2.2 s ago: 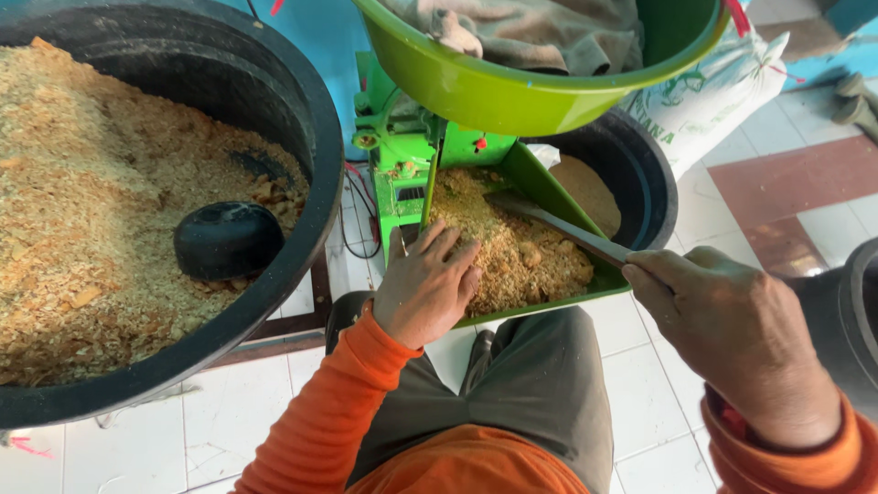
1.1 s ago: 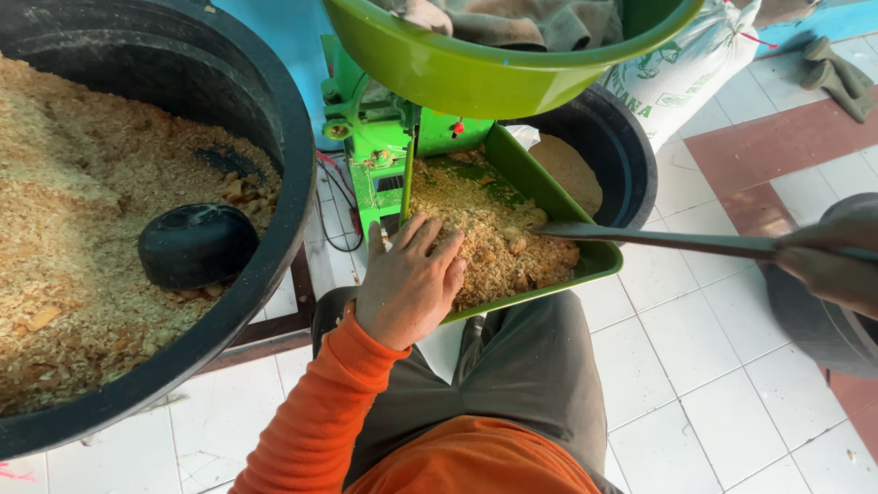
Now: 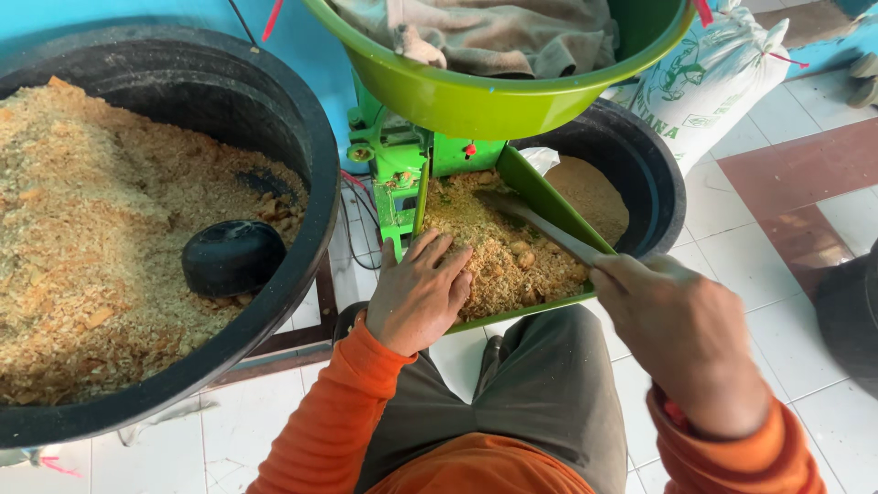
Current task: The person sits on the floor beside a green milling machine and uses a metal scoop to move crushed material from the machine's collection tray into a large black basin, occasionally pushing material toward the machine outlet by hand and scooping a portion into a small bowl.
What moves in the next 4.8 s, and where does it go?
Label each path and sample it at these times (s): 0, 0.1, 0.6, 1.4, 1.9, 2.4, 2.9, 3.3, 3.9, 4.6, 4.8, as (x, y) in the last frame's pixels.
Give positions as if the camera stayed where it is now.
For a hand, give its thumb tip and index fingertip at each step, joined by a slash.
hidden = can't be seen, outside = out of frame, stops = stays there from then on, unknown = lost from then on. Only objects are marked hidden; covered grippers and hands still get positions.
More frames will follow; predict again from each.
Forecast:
long-handled flat spatula: (560, 237) (541, 223) (546, 229) (528, 216) (642, 246) (637, 247) (584, 239) (551, 223) (519, 215) (525, 220) (544, 221)
right hand: (594, 277)/(602, 266) (571, 261)/(578, 251) (603, 268)/(600, 254) (557, 252)/(565, 241) (719, 284)/(711, 261) (712, 275)/(714, 257) (620, 269)/(624, 248) (588, 262)/(594, 247) (543, 252)/(550, 242) (551, 254)/(559, 246) (593, 260)/(596, 252)

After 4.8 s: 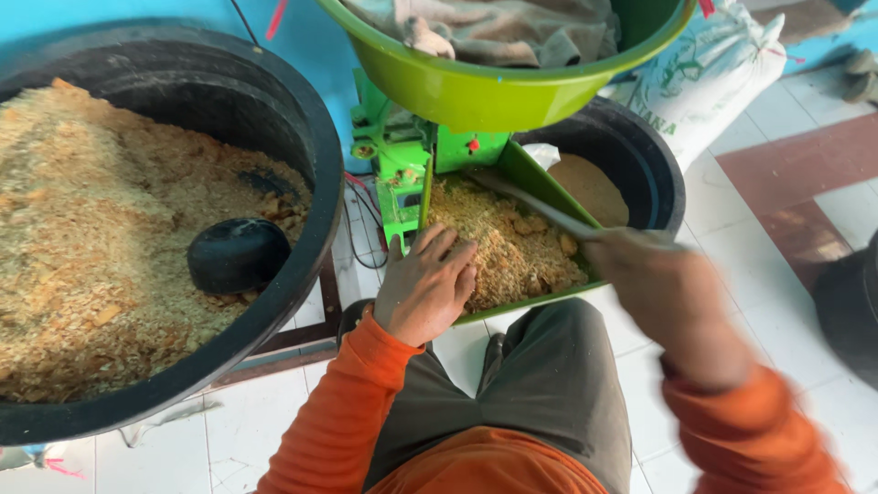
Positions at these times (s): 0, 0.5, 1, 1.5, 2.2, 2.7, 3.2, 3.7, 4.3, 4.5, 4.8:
long-handled flat spatula: (549, 213) (640, 256) (578, 236) (582, 229) (540, 215) (560, 235) (546, 213) (536, 208) (719, 268) (678, 259) (663, 252)
right hand: (597, 250)/(601, 242) (702, 306)/(701, 277) (643, 291)/(649, 274) (626, 276)/(629, 262) (567, 252)/(574, 239) (588, 276)/(594, 263) (575, 245)/(578, 234) (565, 235)/(571, 231) (798, 245)/(800, 244) (754, 260)/(758, 253) (715, 283)/(715, 269)

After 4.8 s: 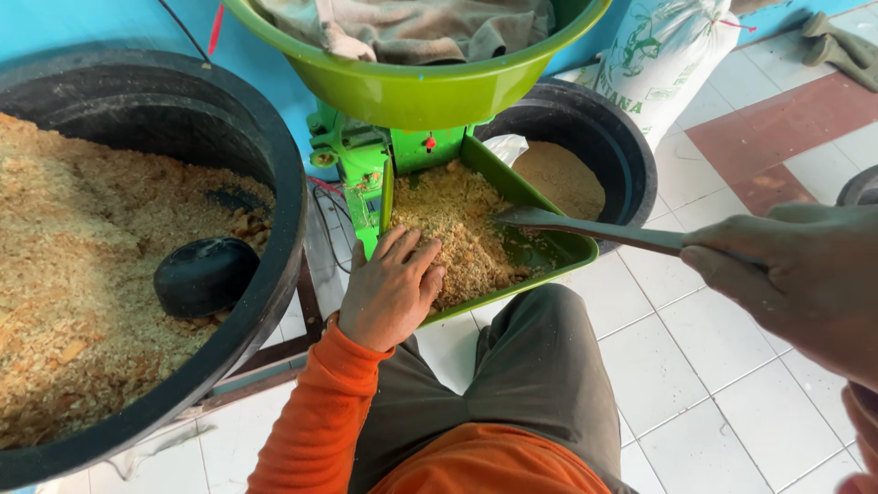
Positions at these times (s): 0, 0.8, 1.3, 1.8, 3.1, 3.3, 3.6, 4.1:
long-handled flat spatula: (617, 233) (506, 213) (507, 202) (587, 242) (540, 225) (507, 212) (484, 196) (486, 207)
right hand: (667, 259)/(668, 245) (541, 247)/(549, 238) (551, 233)/(555, 229) (635, 277)/(640, 264) (584, 261)/(588, 251) (547, 250)/(555, 241) (514, 228)/(518, 220) (521, 221)/(532, 214)

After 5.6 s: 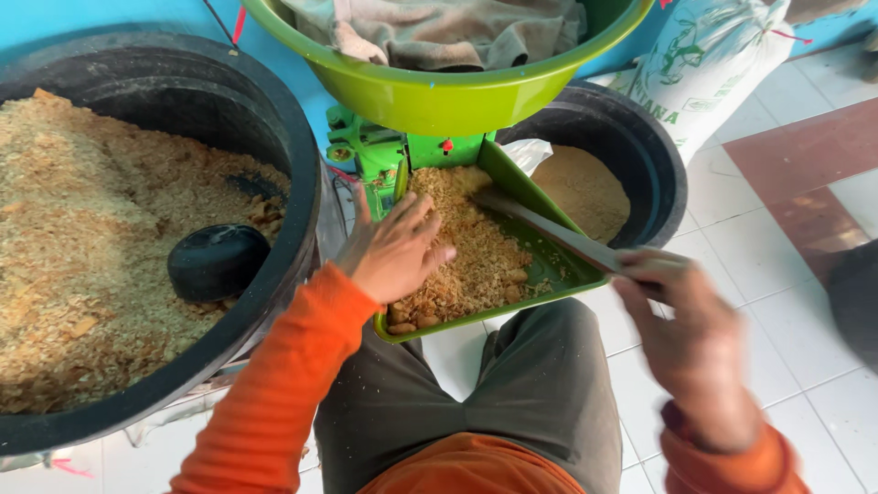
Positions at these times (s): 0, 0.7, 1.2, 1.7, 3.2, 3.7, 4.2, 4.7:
long-handled flat spatula: (569, 240) (532, 219) (551, 236) (536, 235) (547, 250) (497, 235) (490, 229) (503, 218)
left hand: (451, 250)/(437, 213) (427, 227)/(422, 200) (432, 221)/(425, 209) (429, 227)/(431, 198) (425, 231)/(433, 215) (424, 228)/(433, 223) (425, 229)/(436, 224) (430, 233)/(439, 222)
right hand: (619, 282)/(649, 274) (567, 257)/(597, 253) (590, 261)/(621, 259) (579, 257)/(604, 262) (602, 277)/(626, 275) (532, 275)/(549, 272) (519, 276)/(534, 270) (524, 265)/(536, 256)

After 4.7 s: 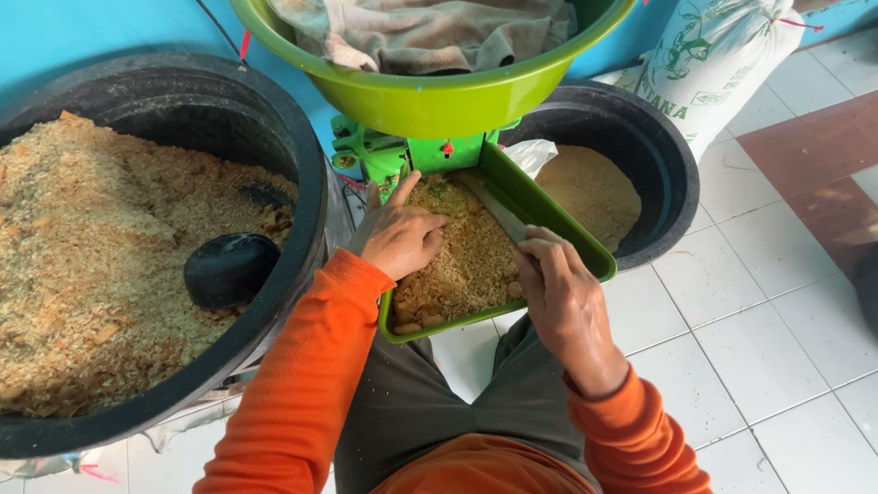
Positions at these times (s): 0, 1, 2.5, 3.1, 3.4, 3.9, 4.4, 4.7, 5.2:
long-handled flat spatula: (503, 217) (503, 237) (507, 219) (508, 248) (490, 251) (498, 224) (673, 265) (650, 287) (549, 232)
left hand: (434, 235)/(443, 224) (441, 242)/(440, 229) (404, 297)/(405, 299) (405, 295)/(410, 291) (405, 294)/(407, 292) (413, 272)/(417, 265) (486, 231)/(487, 229) (448, 273)/(437, 262) (424, 275)/(430, 252)
right hand: (526, 263)/(538, 253) (524, 269)/(534, 263) (532, 265)/(543, 255) (539, 281)/(559, 278) (514, 288)/(534, 286) (529, 268)/(534, 260) (795, 330)/(800, 331) (726, 315)/(741, 307) (583, 260)/(601, 253)

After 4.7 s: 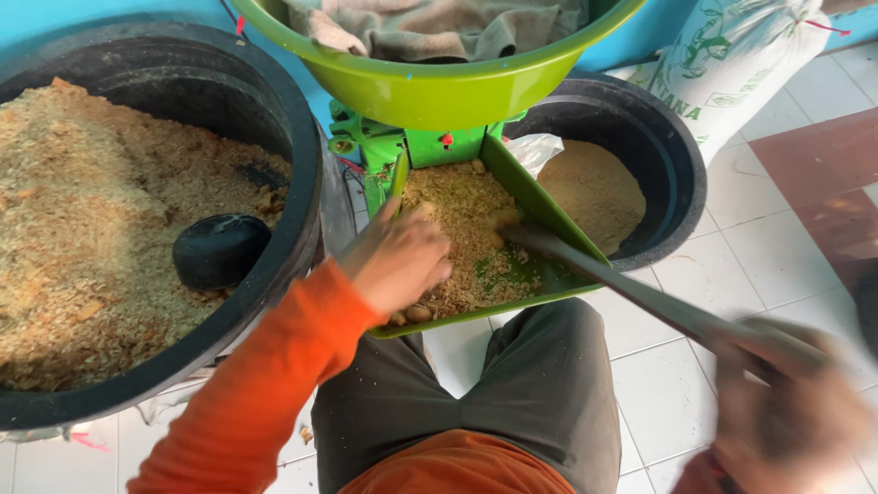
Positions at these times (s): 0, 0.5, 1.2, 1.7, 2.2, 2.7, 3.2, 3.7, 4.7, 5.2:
long-handled flat spatula: (645, 296) (543, 236) (605, 276) (521, 236) (539, 241) (502, 221) (525, 236) (495, 215) (530, 246) (504, 214)
left hand: (440, 268)/(430, 257) (415, 269)/(422, 246) (420, 304)/(417, 298) (428, 257)/(427, 247) (412, 260)/(413, 245) (419, 261)/(423, 245) (417, 267)/(419, 255) (421, 270)/(422, 252) (417, 268)/(425, 244) (413, 269)/(423, 248)
right hand: (721, 331)/(737, 325) (577, 267)/(595, 261) (668, 314)/(684, 319) (561, 285)/(572, 277) (602, 300)/(616, 295) (550, 271)/(565, 273) (572, 273)/(589, 267) (524, 260)/(530, 245) (575, 299)/(578, 279) (521, 250)/(525, 235)

